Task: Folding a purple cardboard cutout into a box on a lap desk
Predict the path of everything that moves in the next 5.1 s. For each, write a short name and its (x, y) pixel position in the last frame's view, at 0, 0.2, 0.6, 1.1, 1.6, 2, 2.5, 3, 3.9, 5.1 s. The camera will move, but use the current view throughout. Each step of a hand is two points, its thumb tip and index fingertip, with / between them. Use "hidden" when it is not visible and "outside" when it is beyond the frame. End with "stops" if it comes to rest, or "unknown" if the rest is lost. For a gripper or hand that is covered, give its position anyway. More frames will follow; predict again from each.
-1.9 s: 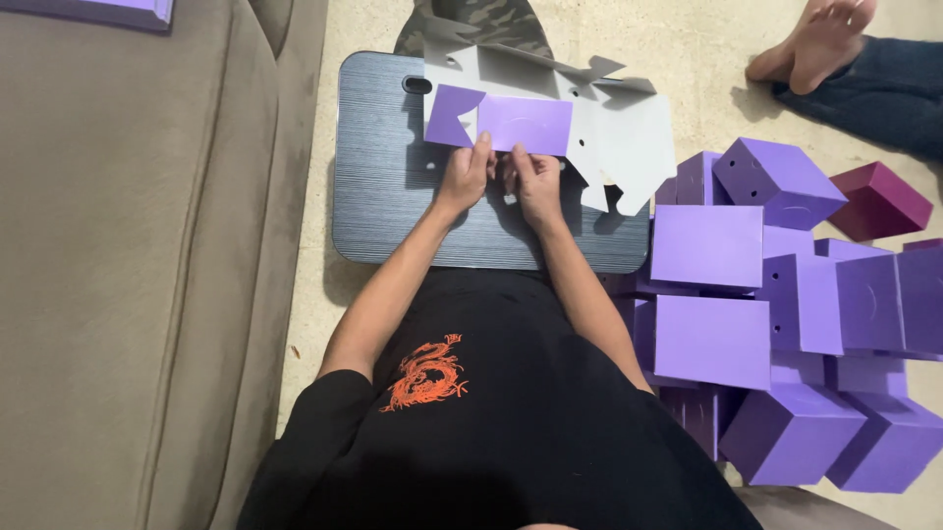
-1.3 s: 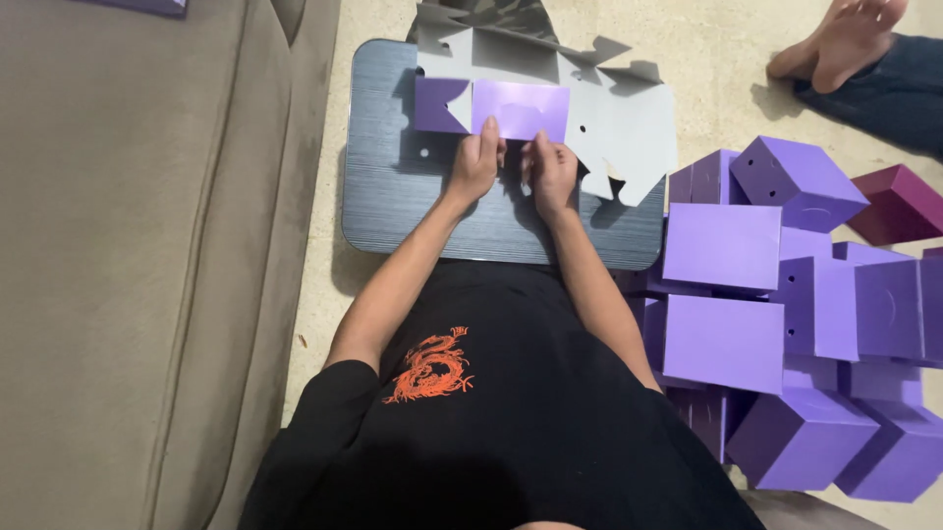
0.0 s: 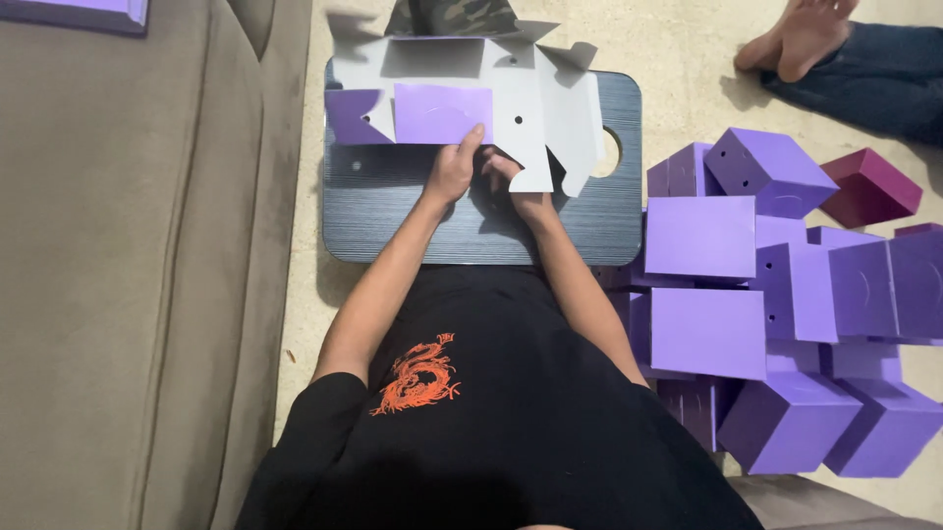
left hand: (488, 133)/(498, 150) (486, 130)/(494, 141) (495, 136)/(501, 146) (494, 143)/(493, 166) (497, 133)/(502, 160) (497, 135)/(495, 167) (495, 134)/(507, 144) (503, 139)/(516, 134) (502, 141)/(503, 162) (491, 138)/(498, 147)
right hand: (484, 155)/(482, 155) (490, 152)/(486, 158) (506, 143)/(494, 165) (509, 138)/(495, 162) (513, 136)/(499, 160) (517, 136)/(504, 172) (513, 158)/(508, 180) (527, 143)/(518, 169) (548, 144)/(548, 174) (624, 146)/(596, 157)

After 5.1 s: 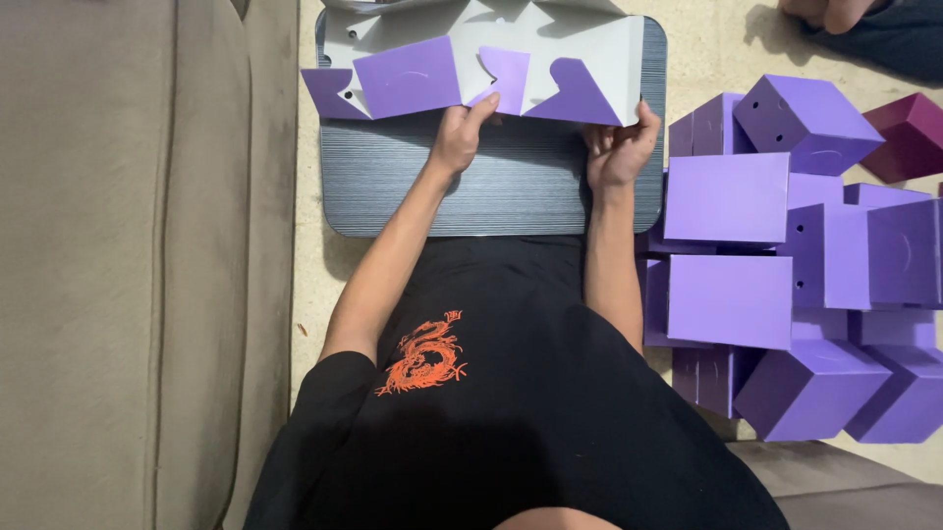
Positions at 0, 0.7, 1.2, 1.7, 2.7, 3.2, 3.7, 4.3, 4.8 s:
purple cardboard box cutout: (479, 59) (472, 67) (469, 69) (468, 73) (466, 86) (468, 88) (468, 88) (472, 83) (515, 111)
left hand: (496, 99)/(505, 109) (515, 119)/(506, 109) (522, 121)/(519, 128) (515, 129)/(505, 157) (503, 149)/(486, 165) (505, 157)/(486, 166) (505, 158)/(486, 167) (529, 137)/(534, 135) (574, 182)/(580, 212)
right hand: (643, 104)/(611, 117) (597, 114)/(601, 138) (597, 114)/(595, 133) (598, 112)/(599, 126) (608, 95)/(609, 124) (612, 91)/(611, 111) (612, 89)/(615, 116) (628, 78)/(619, 101) (656, 52)/(647, 33)

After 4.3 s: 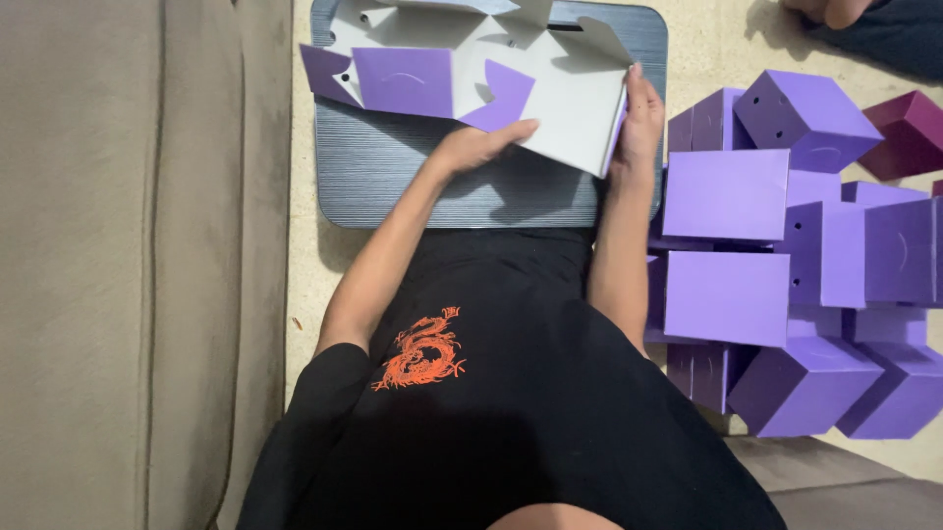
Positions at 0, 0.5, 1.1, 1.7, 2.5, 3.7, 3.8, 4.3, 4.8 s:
purple cardboard box cutout: (474, 74) (517, 102) (520, 102) (564, 86) (524, 90) (512, 106) (512, 107) (489, 106) (465, 87)
left hand: (532, 130)/(537, 128) (578, 177)/(582, 208) (505, 126)/(500, 119) (569, 47)/(579, 26) (538, 120)/(520, 87) (551, 145)/(530, 105) (551, 145)/(532, 109) (520, 108)/(505, 77) (533, 137)/(529, 94)
right hand: (633, 70)/(624, 94) (662, 44)/(653, 25) (644, 105)/(634, 110) (532, 212)/(514, 219) (623, 137)/(614, 158) (593, 126)/(581, 161) (594, 127)/(577, 161) (613, 187)/(634, 170) (582, 135)/(586, 98)

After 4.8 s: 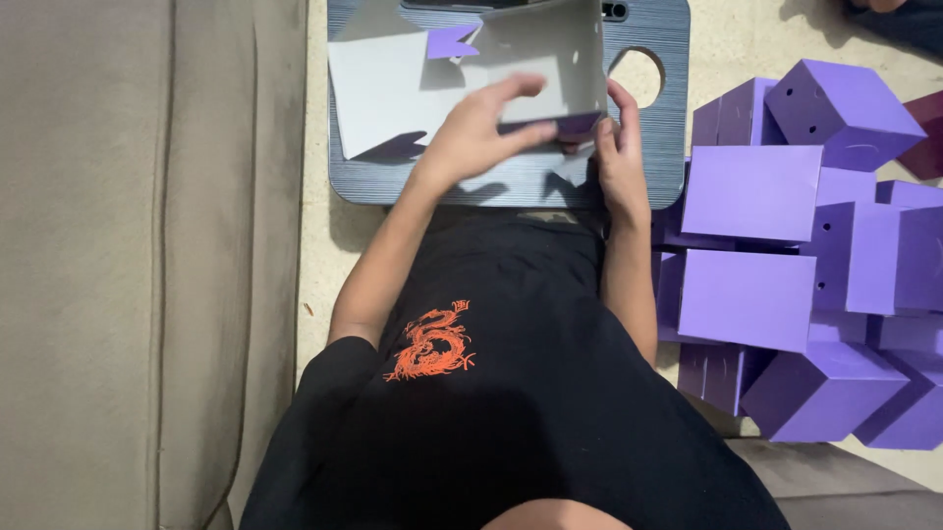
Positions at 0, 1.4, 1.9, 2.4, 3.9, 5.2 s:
purple cardboard box cutout: (479, 71) (474, 81) (472, 81) (471, 86) (463, 102) (523, 84)
left hand: (548, 124)/(545, 78) (533, 108)/(543, 108) (537, 117)/(544, 119) (553, 135)/(549, 127) (561, 158)/(563, 159) (504, 152)/(502, 142)
right hand: (599, 123)/(606, 83) (577, 118)/(587, 98) (566, 127)/(559, 106) (572, 119)/(573, 100) (581, 48)/(585, 16) (602, 92)/(603, 90)

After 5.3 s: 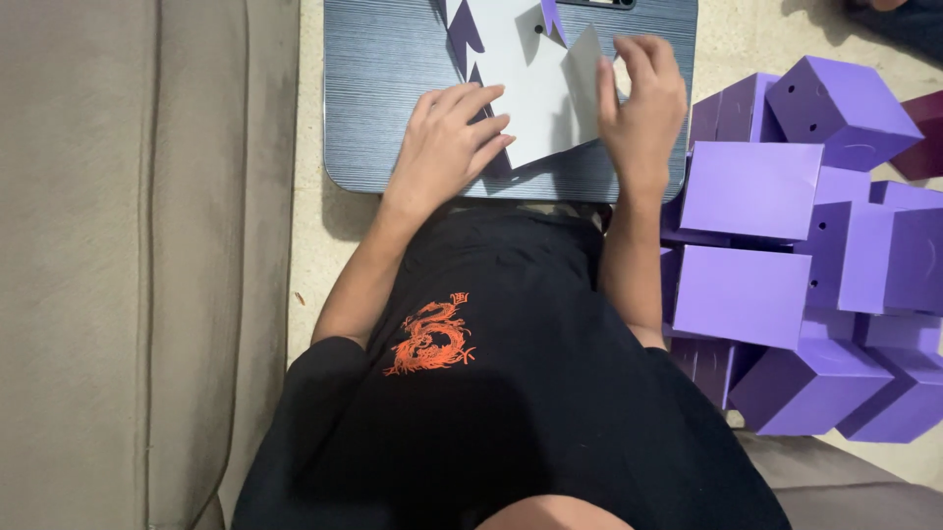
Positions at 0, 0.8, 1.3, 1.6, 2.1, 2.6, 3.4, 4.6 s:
purple cardboard box cutout: (530, 66) (560, 41) (597, 34) (605, 68) (551, 53) (556, 69) (564, 81) (584, 67)
left hand: (512, 138)/(506, 125) (536, 110)/(570, 97) (505, 85)/(502, 58) (483, 72)/(483, 73) (484, 77)/(482, 65) (494, 92)/(481, 69) (521, 110)/(505, 80) (539, 120)/(529, 145)
right hand: (600, 59)/(605, 51) outside (661, 75)/(676, 50) (643, 100)/(654, 84) (512, 138)/(512, 124) (545, 127)/(543, 117) (603, 149)/(601, 140) (602, 95)/(599, 99)

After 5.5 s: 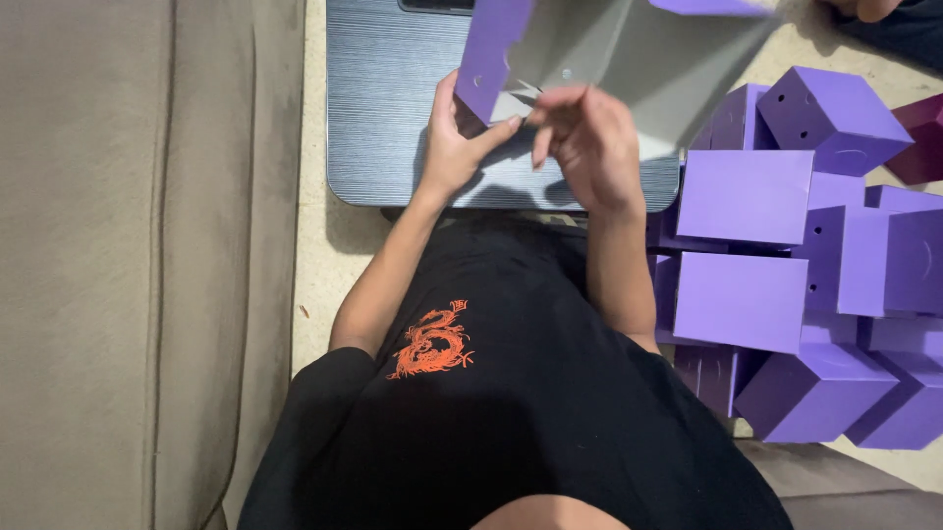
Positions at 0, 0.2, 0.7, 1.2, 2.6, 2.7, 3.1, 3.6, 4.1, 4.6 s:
purple cardboard box cutout: (589, 52) (564, 54) (542, 54) (542, 72) (537, 101) (530, 91) (544, 108) (540, 97) (540, 101) (535, 90)
left hand: (517, 126)/(476, 69) (511, 113)/(478, 77) (488, 110)/(456, 59) (496, 120)/(481, 121) (524, 138)/(509, 137) (528, 141)/(512, 141) (475, 93)/(477, 78) (474, 81)/(474, 58) (476, 92)/(471, 59) (489, 18)/(479, 16)
right hand: (592, 92)/(544, 101) (542, 153)/(519, 148) (561, 121)/(570, 83) (575, 131)/(574, 116) (547, 149)/(561, 124) (549, 153)/(563, 128) (600, 112)/(589, 129) (621, 92)/(593, 96) (668, 58)/(654, 47) (661, 6)/(662, 1)

